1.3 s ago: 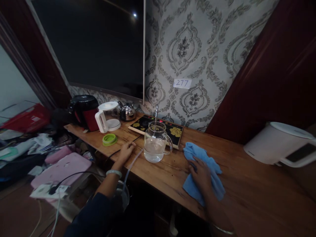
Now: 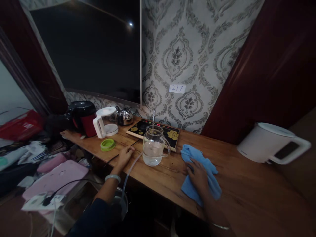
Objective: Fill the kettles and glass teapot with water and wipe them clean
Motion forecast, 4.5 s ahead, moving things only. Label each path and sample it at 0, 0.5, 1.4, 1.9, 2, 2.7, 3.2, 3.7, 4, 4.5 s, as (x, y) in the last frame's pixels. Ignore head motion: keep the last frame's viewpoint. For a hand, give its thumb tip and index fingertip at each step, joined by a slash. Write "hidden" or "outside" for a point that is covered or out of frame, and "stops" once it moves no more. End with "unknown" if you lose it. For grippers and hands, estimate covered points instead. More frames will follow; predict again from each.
right hand: (189, 167)/(186, 163) (189, 167)/(185, 163) (168, 166)/(169, 156) (156, 161)/(161, 150) (155, 161)/(160, 151) (156, 158)/(159, 147) (156, 158)/(158, 148) (155, 159)/(158, 149) stops

